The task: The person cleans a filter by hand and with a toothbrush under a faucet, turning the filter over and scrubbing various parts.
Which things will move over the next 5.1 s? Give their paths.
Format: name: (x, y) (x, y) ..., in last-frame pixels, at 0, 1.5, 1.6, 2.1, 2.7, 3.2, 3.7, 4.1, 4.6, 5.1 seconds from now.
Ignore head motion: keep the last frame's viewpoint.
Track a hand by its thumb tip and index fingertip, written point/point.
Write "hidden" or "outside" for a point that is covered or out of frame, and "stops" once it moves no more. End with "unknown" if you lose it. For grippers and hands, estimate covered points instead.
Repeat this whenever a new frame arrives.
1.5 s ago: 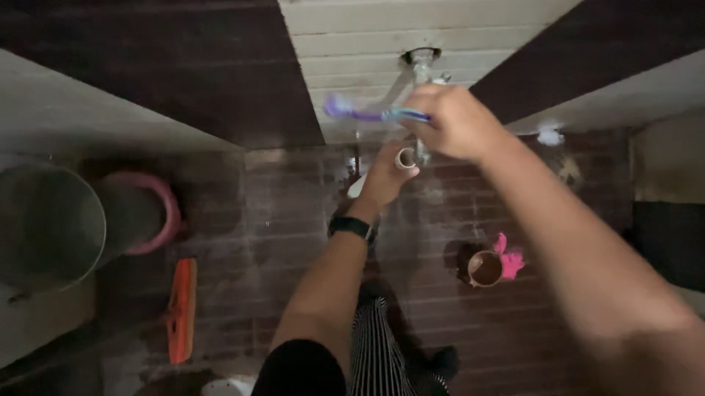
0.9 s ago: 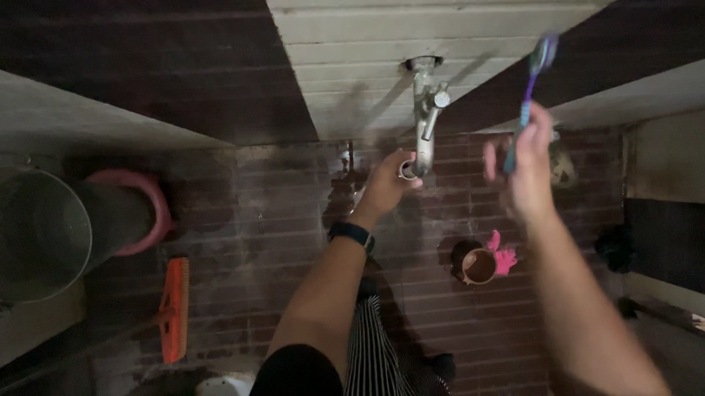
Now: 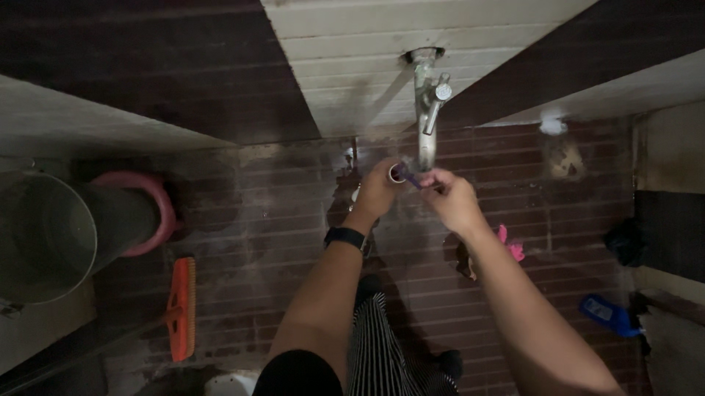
white corrugated filter pipe: (395, 174) (395, 169) (397, 171) (405, 169) (407, 166) (409, 165) (426, 175) (497, 200) (535, 208) (547, 238)
purple and teal toothbrush: (420, 183) (451, 223) (452, 225) (475, 234) (518, 95) (498, 95) (516, 227) (497, 222) (512, 217) (528, 245)
metal faucet lever handle: (436, 108) (436, 108) (436, 108) (436, 108) (432, 97) (416, 99) (401, 108) stops
left hand: (407, 182)/(402, 161) (404, 180)/(403, 167) (408, 181)/(409, 169) (417, 179)/(410, 155) (421, 177)/(416, 153) (425, 177)/(419, 151) (440, 186)/(434, 161) (509, 212)/(516, 179) (672, 230)/(672, 159) (669, 247)/(656, 213)
right hand: (422, 191)/(419, 180) (402, 164)/(402, 179) (409, 175)/(408, 187) (476, 159)/(461, 172) (442, 117)/(411, 102) (416, 108)/(410, 105) (503, 203)/(509, 186) (472, 223)/(492, 191) (482, 207)/(498, 189) (500, 231)/(519, 207)

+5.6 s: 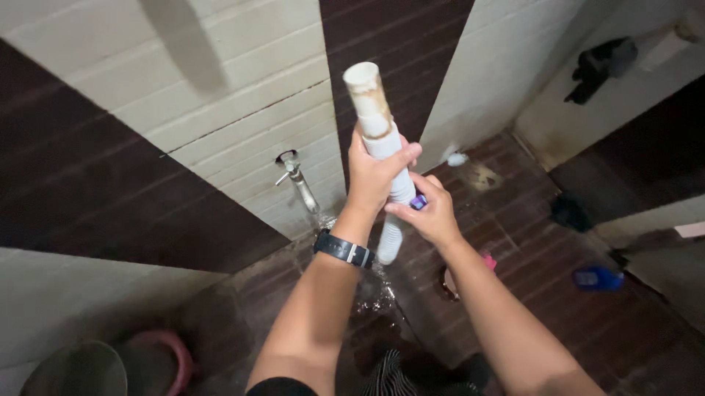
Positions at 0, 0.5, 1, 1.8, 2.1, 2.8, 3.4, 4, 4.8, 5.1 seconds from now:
white corrugated filter pipe: (397, 176) (431, 176) (461, 168) (453, 172) (425, 168) (427, 166) (429, 173) (437, 163) (440, 205) (438, 205)
purple and teal toothbrush: (420, 204) (452, 200) (478, 178) (481, 186) (477, 200) (483, 206) (481, 199) (466, 198) (534, 241) (519, 334)
left hand: (416, 149)/(390, 120) (430, 138)/(413, 128) (472, 145)/(445, 130) (456, 141)/(438, 133) (397, 126)/(381, 119) (402, 126)/(385, 116) (434, 147)/(420, 138) (477, 164)/(456, 136) (461, 212)/(452, 189) (460, 213)/(448, 191)
right hand: (391, 210)/(403, 178) (423, 201)/(429, 177) (450, 195)/(459, 168) (447, 197)/(456, 166) (440, 211)/(447, 180) (445, 225)/(452, 187) (455, 213)/(454, 191) (442, 217)/(443, 184) (547, 197)/(535, 191) (520, 330)/(496, 324)

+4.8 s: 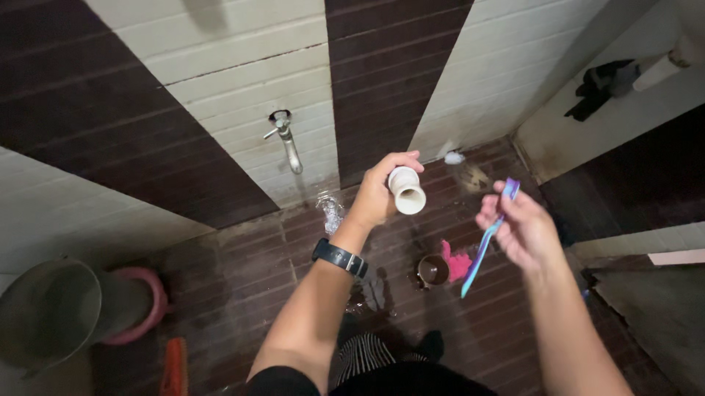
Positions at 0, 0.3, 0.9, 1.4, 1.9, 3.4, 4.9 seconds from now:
white corrugated filter pipe: (404, 183) (403, 182) (419, 188) (432, 196) (429, 199) (420, 182) (415, 169)
purple and teal toothbrush: (488, 234) (455, 315) (523, 249) (501, 245) (471, 221) (478, 233) (472, 236)
left hand: (423, 193)/(417, 169) (422, 194)/(414, 170) (426, 198)/(426, 175) (452, 212)/(441, 187) (439, 210)/(440, 188) (436, 190)/(448, 182) (405, 158)/(361, 140)
right hand: (508, 196)/(499, 189) (456, 311)/(437, 304) (553, 279)/(551, 251) (520, 272)/(521, 248) (477, 229)/(482, 218) (479, 239)/(483, 227) (480, 244)/(475, 230)

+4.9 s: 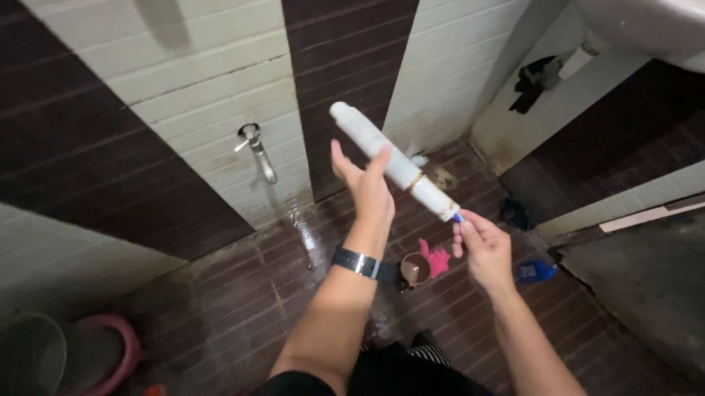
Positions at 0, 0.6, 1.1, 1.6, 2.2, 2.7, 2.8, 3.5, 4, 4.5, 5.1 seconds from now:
white corrugated filter pipe: (393, 162) (358, 170) (368, 160) (371, 175) (369, 187) (382, 197) (387, 199) (365, 193) (355, 183) (356, 184) (364, 186)
purple and teal toothbrush: (455, 217) (435, 207) (452, 222) (441, 214) (430, 216) (416, 219) (415, 220) (447, 218) (505, 209) (514, 194) (407, 224)
left hand: (384, 152)/(338, 143) (347, 141)/(352, 150) (384, 151)/(361, 139) (368, 154)/(365, 158) (344, 163)/(367, 168) (359, 168)/(385, 182) (364, 170)/(380, 181) (349, 165)/(357, 175) (340, 165)/(353, 164) (343, 170)/(362, 166) (343, 163)/(361, 171)
right hand: (464, 222)/(457, 211) (469, 221)/(461, 211) (458, 223)/(450, 216) (447, 214)/(438, 206) (490, 239)/(485, 232) (436, 253)/(437, 240) (425, 247)/(422, 233) (486, 225)/(477, 225) (603, 227)/(594, 218) (579, 207)/(582, 197) (425, 247)/(433, 238)

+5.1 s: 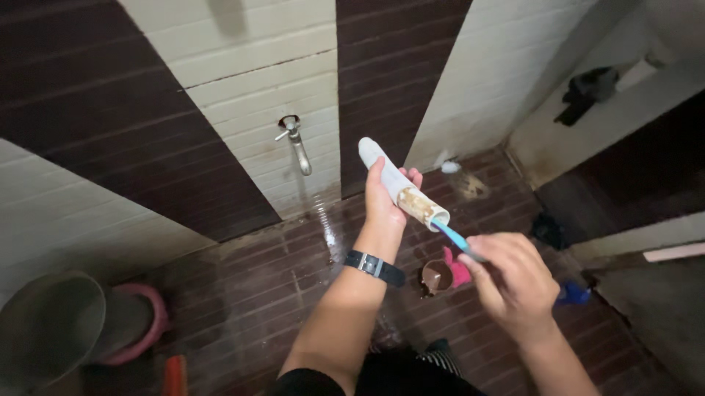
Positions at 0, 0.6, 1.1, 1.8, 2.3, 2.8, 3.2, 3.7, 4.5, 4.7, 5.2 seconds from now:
white corrugated filter pipe: (398, 184) (410, 188) (417, 166) (382, 135) (386, 173) (409, 182) (427, 188) (488, 202) (565, 195) (561, 199) (583, 214)
purple and teal toothbrush: (445, 229) (460, 222) (477, 235) (519, 225) (525, 209) (470, 206) (481, 212) (535, 221) (620, 226) (645, 227) (665, 236)
left hand: (379, 159)/(396, 169) (400, 162)/(408, 171) (416, 147)/(399, 146) (402, 162)/(389, 115) (391, 179)/(398, 162) (408, 191)/(423, 175) (424, 200)/(445, 179) (501, 225)/(521, 185) (588, 204)/(578, 188) (577, 197)/(574, 184) (593, 225)/(602, 205)
right hand: (461, 255)/(471, 246) (489, 239)/(483, 234) (478, 240)/(486, 232) (555, 250)/(557, 239) (585, 230)/(591, 211) (525, 240)/(508, 212) (470, 226)/(477, 212) (533, 227)/(535, 216) (602, 237)/(608, 228) (670, 242)/(675, 237) outside

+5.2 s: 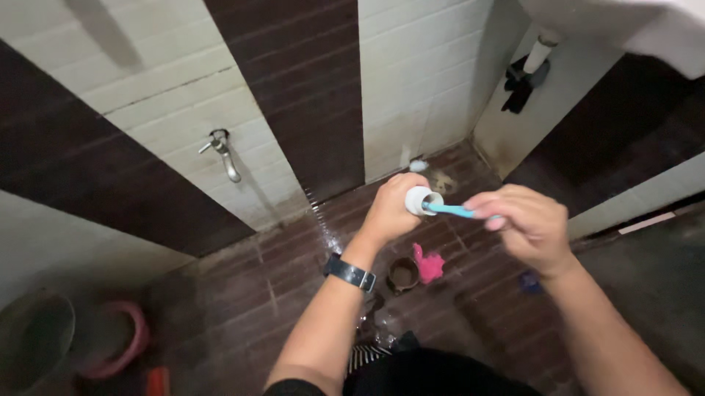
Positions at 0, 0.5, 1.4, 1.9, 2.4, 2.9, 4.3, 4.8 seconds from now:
white corrugated filter pipe: (414, 199) (420, 206) (412, 191) (362, 196) (325, 196) (312, 197) (292, 208) (298, 215)
purple and teal toothbrush: (443, 209) (448, 214) (442, 189) (406, 196) (390, 195) (381, 205) (367, 205) (368, 197)
left hand: (427, 208)/(427, 189) (424, 224)/(438, 205) (418, 213)/(428, 173) (390, 200)/(386, 183) (358, 193)/(357, 183) (340, 194)/(342, 185) (324, 201)/(325, 190) (327, 208)/(322, 195)
right hand: (485, 212)/(481, 211) (486, 221)/(488, 216) (477, 178)/(462, 176) (442, 190)/(432, 188) (423, 188)/(415, 187) (395, 210)/(397, 202) (400, 195)/(392, 197) (411, 175)/(402, 179)

